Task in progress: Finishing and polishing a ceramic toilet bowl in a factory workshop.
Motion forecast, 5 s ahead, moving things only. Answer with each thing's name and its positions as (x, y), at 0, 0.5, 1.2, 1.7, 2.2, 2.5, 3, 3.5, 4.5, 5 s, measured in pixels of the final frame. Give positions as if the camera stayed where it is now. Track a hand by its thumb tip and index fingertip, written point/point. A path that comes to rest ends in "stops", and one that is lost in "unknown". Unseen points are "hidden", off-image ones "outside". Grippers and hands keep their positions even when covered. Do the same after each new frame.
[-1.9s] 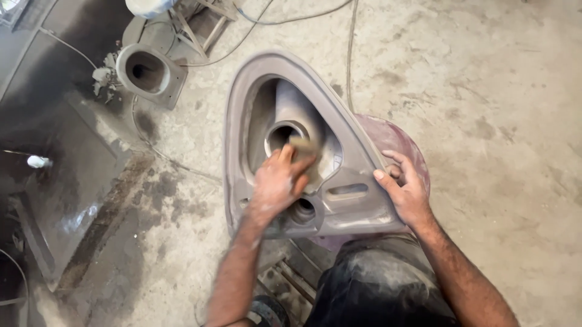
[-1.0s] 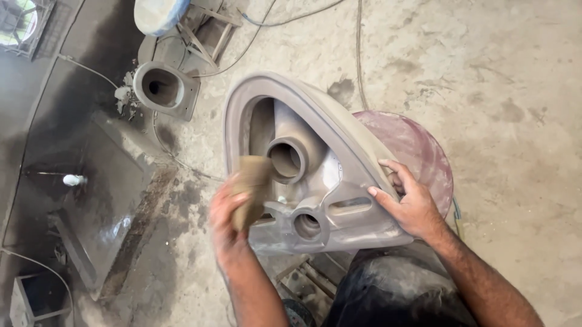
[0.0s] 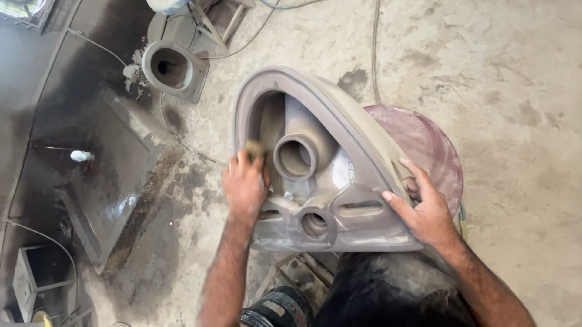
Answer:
grey ceramic toilet bowl: (316, 165) (310, 167) (312, 167) (311, 160) (309, 162) (310, 165) (313, 156) (309, 153) (306, 152) (304, 151)
tan sponge: (255, 151) (293, 210) (263, 107) (300, 210) (319, 186) (278, 230) (298, 243) (342, 255) hidden hidden
left hand: (262, 169)/(260, 155) (282, 216)/(281, 209) (266, 125)/(252, 106) (290, 224)/(299, 207) (317, 205)/(311, 187) (255, 232)/(269, 222) (284, 261)/(288, 247) (331, 281)/(340, 272) unknown
right hand: (386, 197)/(401, 160) (389, 196)/(404, 158) (391, 187)/(402, 158) (394, 183)/(407, 158) (390, 188)/(402, 160) (390, 189)/(403, 161) (394, 182)/(406, 155) (387, 174)/(399, 148) (378, 178)/(387, 152) (377, 175)/(391, 149)

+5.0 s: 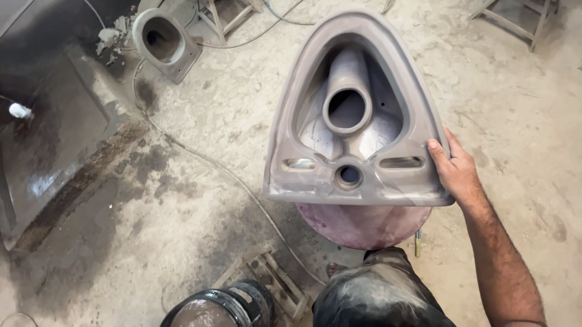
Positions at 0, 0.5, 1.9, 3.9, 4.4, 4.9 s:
grey ceramic toilet bowl: (355, 116) (351, 125) (350, 139) (342, 118) (337, 117) (331, 124)
tan sponge: hidden hidden (371, 91) hidden hidden (149, 282)
right hand: (432, 142)/(441, 125) (422, 144)/(430, 127) (410, 144)/(417, 128) (412, 138)/(425, 118) (409, 139)/(419, 119) (399, 145)/(411, 125)

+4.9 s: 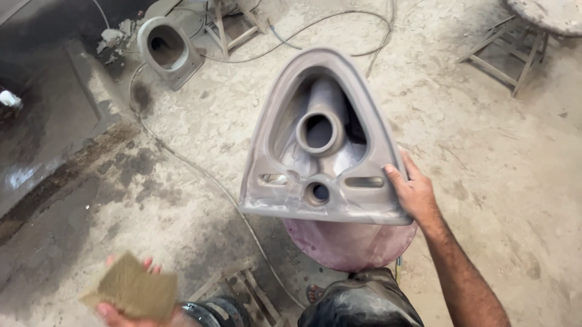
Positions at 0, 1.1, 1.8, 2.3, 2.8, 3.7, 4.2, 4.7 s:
grey ceramic toilet bowl: (324, 144) (374, 117) (347, 122) (332, 131) (342, 126) (323, 134) (326, 128) (322, 117)
tan sponge: (135, 288) hidden hidden (219, 237) outside hidden hidden hidden
right hand: (387, 167)/(399, 149) (398, 166)/(397, 147) (379, 161)/(378, 141) (398, 151)/(405, 137) (408, 153)/(415, 138) (392, 151)/(397, 139) (394, 151)/(398, 133) (397, 140)/(400, 119)

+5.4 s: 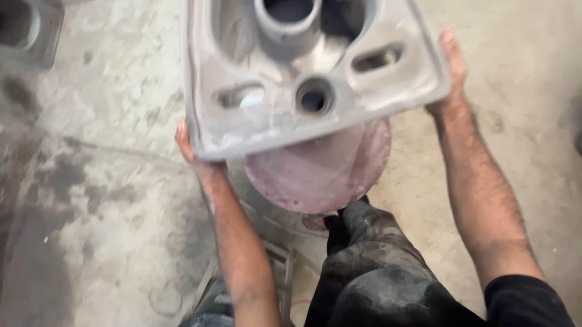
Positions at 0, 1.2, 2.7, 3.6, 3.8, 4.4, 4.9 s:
grey ceramic toilet bowl: (309, 64) (306, 108) (302, 121) (296, 144) (300, 143) (316, 126) (312, 128)
blue air hose: hidden hidden hidden hidden hidden outside (296, 322)
left hand: (179, 131)/(185, 118) (184, 91)/(176, 84) (309, 226)/(301, 224) (300, 238)/(293, 238) (301, 237)/(295, 252) (307, 262)/(307, 267) (311, 296)/(315, 294)
right hand: (452, 31)/(416, 31) (412, 28)/(388, 28) (342, 34)/(362, 20) (350, 89)/(363, 74) (350, 111)/(365, 91) (356, 64)/(369, 53) (355, 89)/(355, 87)

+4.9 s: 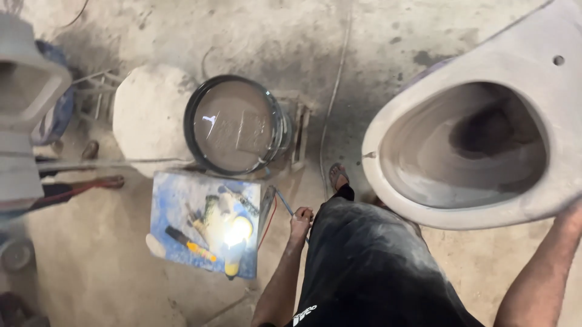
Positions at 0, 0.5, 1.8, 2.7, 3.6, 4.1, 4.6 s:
grey ceramic toilet bowl: (482, 127) (490, 121) (497, 134) (493, 125) (482, 141) (486, 132) (486, 124)
blue air hose: (289, 207) (275, 227) (389, 160) (492, 155) (386, 183) (394, 238) (389, 237)
left hand: (310, 208)/(312, 210) (272, 203)/(270, 205) (394, 158)/(396, 143) (484, 158)/(462, 152) (387, 184)/(371, 187) (394, 237)/(383, 229) (416, 217)/(403, 213)
right hand: (576, 148)/(567, 146) outside outside outside outside outside outside

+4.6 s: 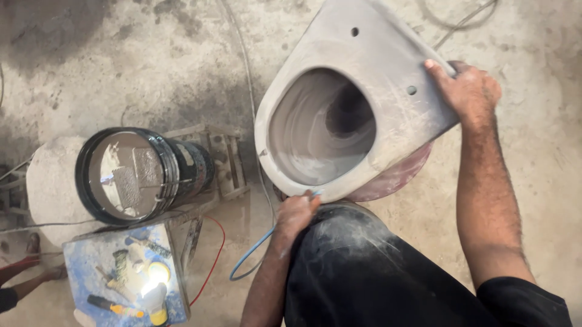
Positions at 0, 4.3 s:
blue air hose: (286, 218) (178, 241)
small abrasive pad: (121, 262) (69, 256)
left hand: (318, 197)/(310, 197) (121, 253)/(120, 243)
right hand: (426, 68)/(450, 66) (432, 74)/(460, 80)

